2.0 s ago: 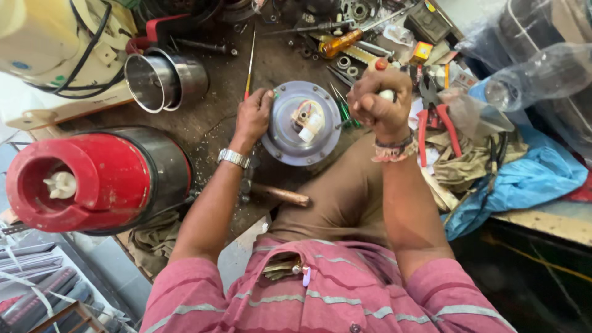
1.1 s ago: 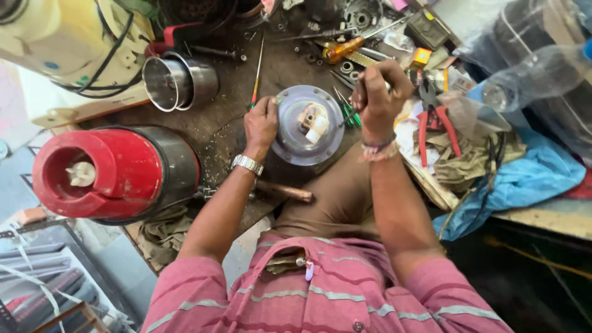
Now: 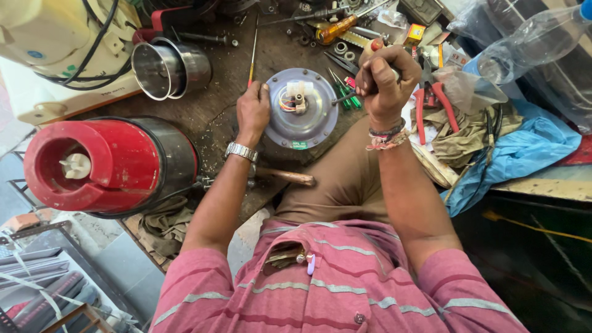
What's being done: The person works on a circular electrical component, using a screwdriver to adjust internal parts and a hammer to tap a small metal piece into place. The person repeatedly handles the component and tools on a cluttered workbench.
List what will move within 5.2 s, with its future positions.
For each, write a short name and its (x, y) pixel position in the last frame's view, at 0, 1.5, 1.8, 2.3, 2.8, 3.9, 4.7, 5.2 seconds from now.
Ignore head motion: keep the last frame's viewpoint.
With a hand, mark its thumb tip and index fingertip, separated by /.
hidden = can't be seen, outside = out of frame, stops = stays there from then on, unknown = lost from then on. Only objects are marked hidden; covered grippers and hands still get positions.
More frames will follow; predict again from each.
round grey fan motor housing: (299, 109) (298, 107) (298, 101) (299, 107) (304, 114) (302, 121) stops
black-handled screwdriver: (356, 93) (347, 72) (350, 61) (351, 73) (361, 98) (382, 170) (346, 149) (369, 119)
left hand: (265, 85)/(265, 90) (263, 83)/(265, 85) (260, 84)/(264, 88) (263, 85)/(264, 85) (263, 97)/(265, 95) (313, 112)/(296, 112) (309, 110)/(286, 107) (308, 105)/(293, 108)
right hand: (380, 60)/(372, 66) (363, 36)/(351, 45) (374, 18)/(369, 31) (369, 52)/(360, 61) (398, 60)/(395, 67) (316, 170)/(311, 139) (343, 158)/(333, 135) (348, 122)/(378, 117)

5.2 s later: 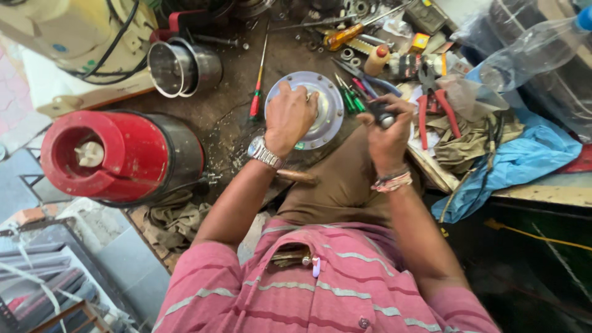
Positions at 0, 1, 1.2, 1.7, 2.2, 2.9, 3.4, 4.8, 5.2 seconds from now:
round grey fan motor housing: (311, 109) (311, 114) (311, 113) (308, 115) (310, 112) (309, 105) (307, 106) (292, 108) (289, 106)
black-handled screwdriver: (377, 111) (338, 72) stops
ball-peen hammer with wooden handle: (290, 175) (268, 183) (275, 219) (294, 177) (294, 209) (305, 175) (366, 152) (287, 180) (292, 180)
left hand: (318, 96)/(302, 99) (315, 108)/(308, 91) (313, 108)/(305, 93) (304, 114)/(308, 98) (308, 109)/(309, 96) (306, 101)/(305, 92) (300, 106)/(309, 92) (287, 109)/(287, 91) (288, 110)/(283, 91)
right hand: (357, 113)/(387, 107) (270, 192)/(272, 184) (291, 220)/(282, 211) (299, 191)/(300, 178) (306, 214)/(300, 203) (312, 186)/(313, 171) (369, 146)/(364, 160) (302, 178)/(307, 171) (316, 102)/(322, 114)

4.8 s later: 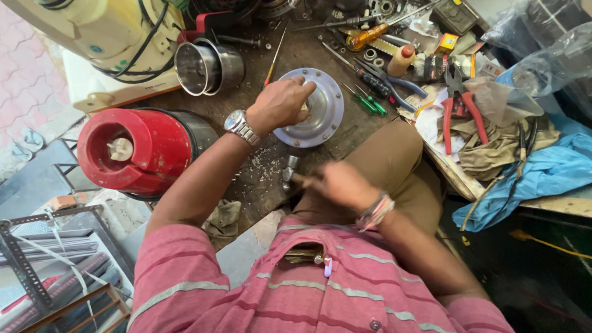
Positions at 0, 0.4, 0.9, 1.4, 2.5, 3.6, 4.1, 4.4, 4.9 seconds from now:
ball-peen hammer with wooden handle: (303, 180) (309, 180) (306, 180) (368, 160) (298, 183) (298, 183) (298, 181) (301, 181) (431, 48)
left hand: (307, 110)/(307, 92) (308, 110)/(303, 91) (306, 109)/(311, 96) (301, 148)/(278, 90) (323, 113)/(294, 96) (309, 123)/(307, 80) (309, 108)/(333, 101) (305, 116)/(320, 101) (304, 117)/(318, 101)
right hand: (318, 179)/(324, 172) (336, 103)/(341, 115) (321, 172)/(331, 170) (367, 162)/(366, 172) (315, 167)/(316, 161) (333, 118)/(331, 116) (314, 183)/(322, 166) (310, 195)/(301, 174) (413, 67)/(424, 52)

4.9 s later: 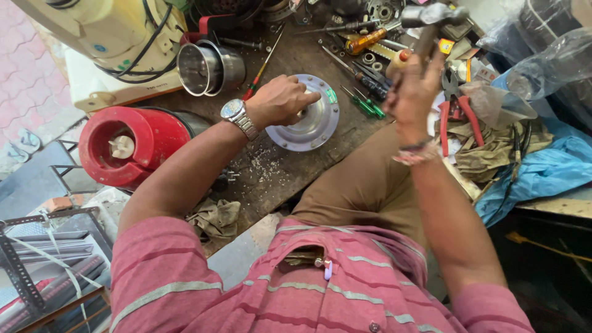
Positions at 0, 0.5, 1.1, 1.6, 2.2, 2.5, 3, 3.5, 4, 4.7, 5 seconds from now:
black-handled screwdriver: (357, 75) (357, 75) (357, 75) (357, 75) (357, 75) (357, 75) (364, 59) (358, 72) (360, 76) (286, 19) (296, 39)
ball-peen hammer with wooden handle: (424, 44) (360, 98) (361, 98) (363, 96) (351, 87) (351, 92) stops
left hand: (301, 113)/(314, 97) (304, 110)/(284, 107) (289, 123)/(316, 67) (291, 122)/(258, 88) (267, 94)/(263, 87) (274, 93)/(273, 84) (283, 96)/(281, 87) (279, 101)/(277, 94) (276, 104)/(273, 109) stops
right hand: (406, 63)/(417, 50) (355, 115)/(362, 99) (356, 113)/(362, 97) (355, 112)/(362, 95) (357, 106)/(347, 82) (392, 90)/(399, 78) (381, 91)/(385, 78) (380, 102)/(388, 89) (384, 106)/(394, 95) (390, 79)/(398, 49) (355, 93)/(371, 57)

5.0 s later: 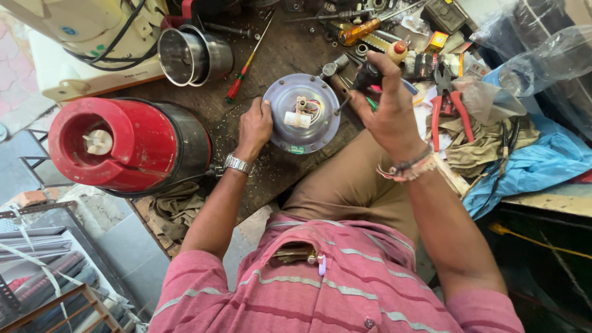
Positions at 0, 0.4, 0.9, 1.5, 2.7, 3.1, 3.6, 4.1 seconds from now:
black-handled screwdriver: hidden (369, 75) (374, 70) hidden hidden hidden hidden (326, 69)
left hand: (265, 101)/(265, 103) (266, 102)/(265, 103) (266, 103)/(265, 100) (264, 101)/(265, 100) (263, 111)/(261, 108) (263, 113)/(264, 118) (285, 111)/(260, 86) (301, 127)/(298, 112)
right hand: (354, 93)/(373, 56) (360, 88)/(391, 54) (362, 84)/(397, 48) (357, 85)/(378, 67) (370, 52)/(368, 63) (365, 56)/(360, 65) (364, 46)/(361, 49) (366, 49)/(361, 53)

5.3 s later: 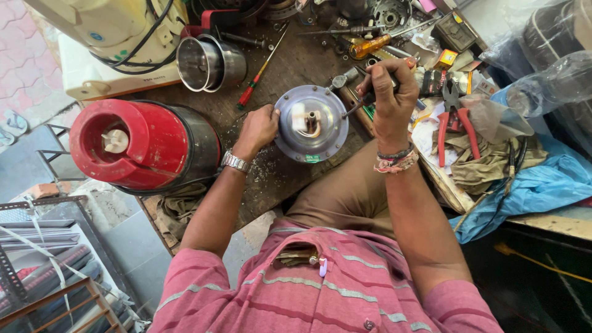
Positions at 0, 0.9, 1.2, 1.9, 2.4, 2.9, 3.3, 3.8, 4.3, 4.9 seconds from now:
black-handled screwdriver: (364, 101) (366, 107) (359, 94) (361, 106) (356, 116) (334, 183) (309, 178) (309, 174) stops
left hand: (278, 110)/(275, 116) (281, 106)/(279, 101) (281, 104)/(281, 100) (281, 104)/(277, 101) (279, 105)/(272, 104) (282, 104)/(274, 105) (296, 88)/(288, 81) (346, 216)/(351, 196) outside/(379, 320) (378, 88)/(372, 78)
right hand: (378, 68)/(372, 73) (383, 75)/(377, 86) (360, 71)/(353, 72) (362, 99)/(384, 81) (358, 119)/(356, 99) (348, 192)/(349, 181) (336, 186)/(332, 182) (348, 167)/(348, 160) (343, 172)/(345, 167) (345, 172)/(347, 168)

